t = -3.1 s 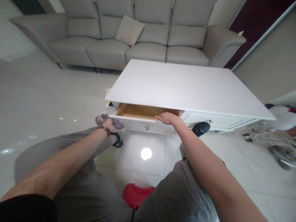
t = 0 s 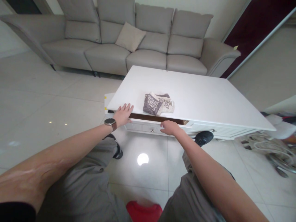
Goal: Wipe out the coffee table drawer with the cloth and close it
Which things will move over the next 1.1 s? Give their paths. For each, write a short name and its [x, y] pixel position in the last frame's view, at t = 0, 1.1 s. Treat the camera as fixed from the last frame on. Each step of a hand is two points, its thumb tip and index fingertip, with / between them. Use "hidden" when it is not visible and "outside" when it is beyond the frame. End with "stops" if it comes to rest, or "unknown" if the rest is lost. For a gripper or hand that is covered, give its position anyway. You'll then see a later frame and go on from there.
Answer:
left hand: [131, 121]/[135, 107] [134, 113]/[137, 109]
right hand: [162, 130]/[161, 127] [157, 141]/[155, 137]

